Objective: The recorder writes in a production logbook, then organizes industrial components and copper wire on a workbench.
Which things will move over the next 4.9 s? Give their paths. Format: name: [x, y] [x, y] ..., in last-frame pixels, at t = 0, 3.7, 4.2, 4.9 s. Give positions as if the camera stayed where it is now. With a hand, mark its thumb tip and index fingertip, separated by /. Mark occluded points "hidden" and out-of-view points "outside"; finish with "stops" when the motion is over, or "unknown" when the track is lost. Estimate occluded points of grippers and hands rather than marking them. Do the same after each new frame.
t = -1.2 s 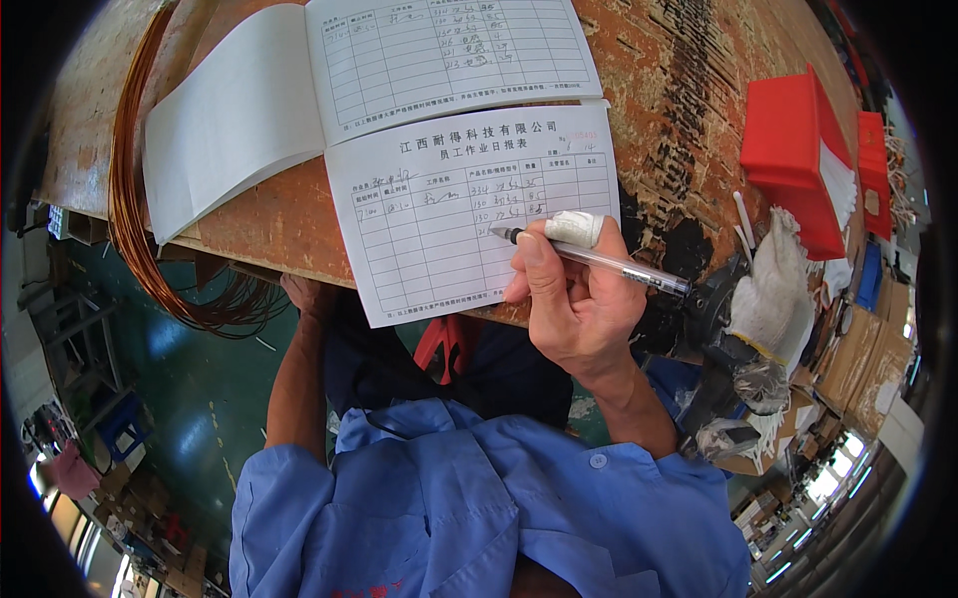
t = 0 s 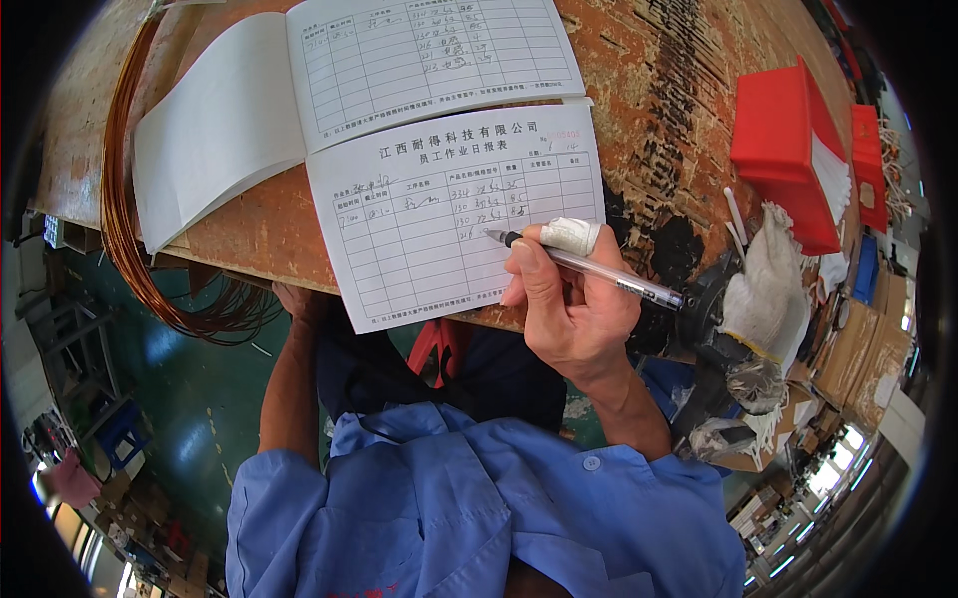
clear pen with black grip: [585, 266] [616, 275] [613, 266] [578, 278]
right hand: [513, 250]/[526, 245] [552, 243]/[564, 247] [544, 240]/[558, 243] [500, 266]/[514, 256]

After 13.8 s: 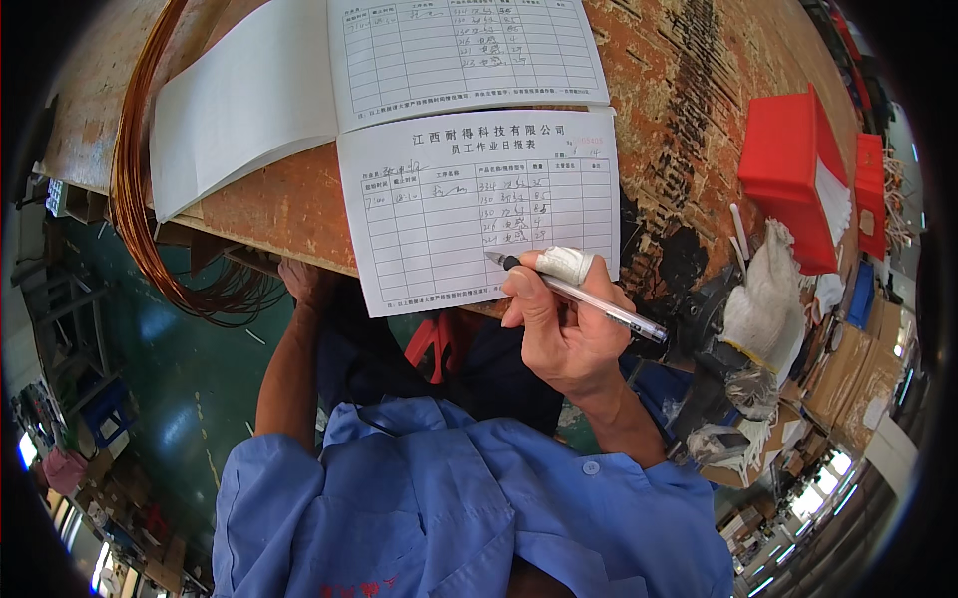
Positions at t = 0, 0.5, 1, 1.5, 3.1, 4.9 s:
clear pen with black grip: [578, 295] [600, 294] [592, 290] [589, 291] [606, 290] [612, 281]
right hand: [513, 276]/[527, 266] [540, 273]/[551, 270] [530, 277]/[540, 261] [521, 272]/[531, 264] [540, 264]/[553, 265] [548, 261]/[558, 261]

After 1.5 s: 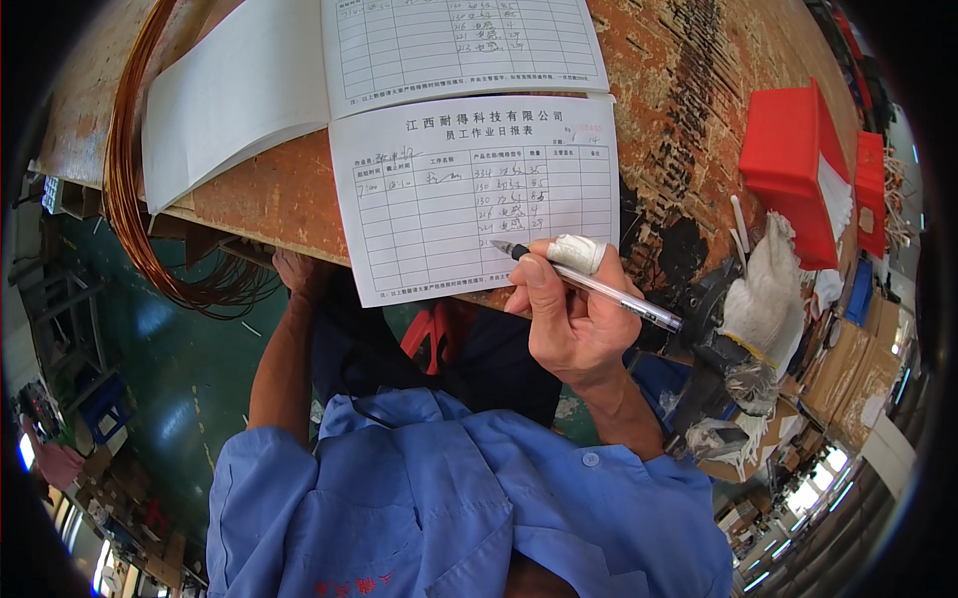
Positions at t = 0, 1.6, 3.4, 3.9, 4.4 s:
clear pen with black grip: [588, 283] [606, 282] stops
right hand: [518, 262]/[529, 254] [538, 254]/[551, 255] stops

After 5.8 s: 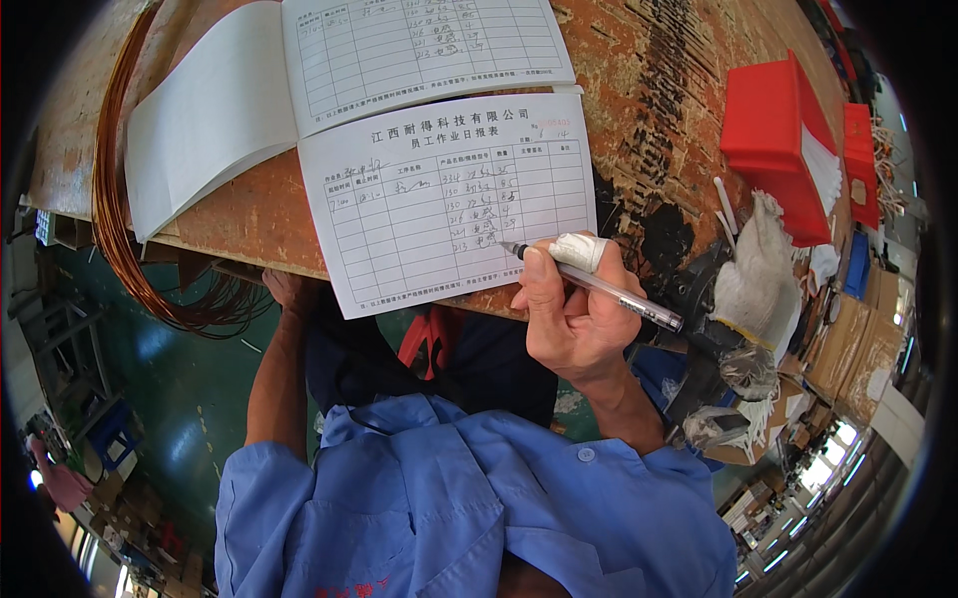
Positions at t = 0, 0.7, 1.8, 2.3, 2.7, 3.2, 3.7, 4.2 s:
clear pen with black grip: [593, 283] [601, 278] [621, 271] [598, 243] [610, 229] [626, 226] [617, 219] [616, 214]
left hand: [317, 258]/[288, 243] [317, 260]/[290, 243] [326, 234]/[294, 236] [241, 256]/[256, 255] [137, 218]/[169, 207] [160, 191]/[176, 207] [156, 186]/[169, 202] [158, 190]/[168, 202]
right hand: [520, 255]/[542, 262] [538, 255]/[552, 252] [604, 241]/[603, 223] [589, 217]/[585, 191] [592, 207]/[597, 175] [614, 203]/[635, 168] [607, 198]/[621, 162] [605, 191]/[623, 158]

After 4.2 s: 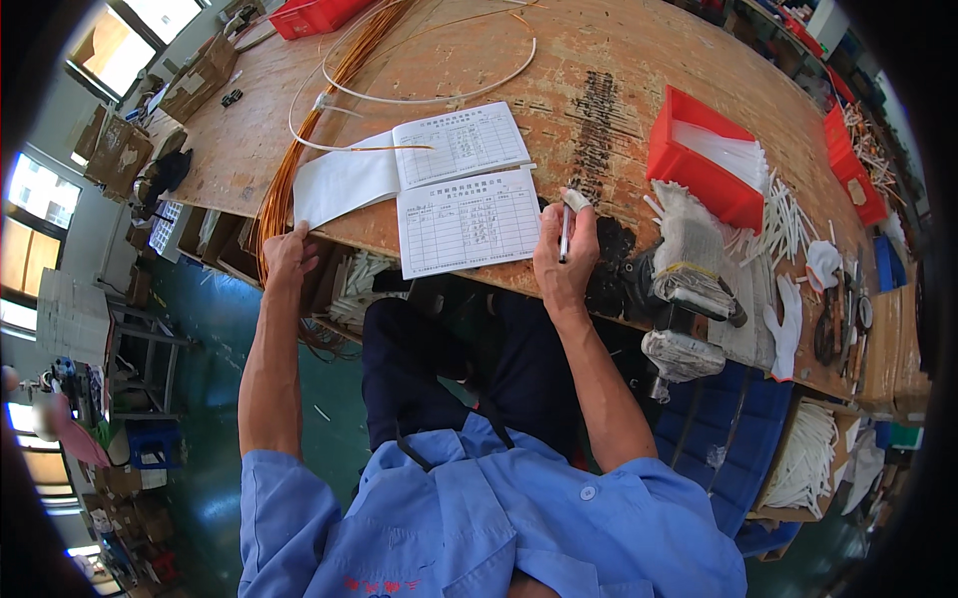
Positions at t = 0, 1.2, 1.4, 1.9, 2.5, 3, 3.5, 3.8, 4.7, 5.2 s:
clear pen with black grip: [566, 226] [562, 227] [565, 227] [565, 229] [547, 229] [440, 243] [351, 191] hidden hidden hidden
white production logbook: [404, 161] [393, 170] [396, 172] [391, 175] [367, 193] [378, 190] [348, 193] [367, 194] [372, 205] [366, 210]
loose daily report sheet: [469, 223] [469, 223] [469, 223] [469, 223] [469, 223] [469, 223] [469, 223] [469, 223] [497, 237] [468, 249]
left hand: [306, 220]/[308, 233] [293, 243]/[293, 243] [291, 235]/[299, 238] [304, 233]/[302, 232] [290, 254]/[284, 246] [339, 222]/[336, 217] [323, 215]/[320, 210] [361, 215]/[359, 222] [350, 234]/[339, 224] [349, 237]/[339, 230]
right hand: [550, 209]/[563, 194] [550, 211]/[557, 198] [552, 210]/[559, 196] [549, 210]/[559, 193] [533, 213]/[542, 197] [434, 244]/[433, 227] [366, 225]/[359, 203] [377, 234]/[366, 217] [468, 271]/[462, 250] [432, 282]/[426, 260]

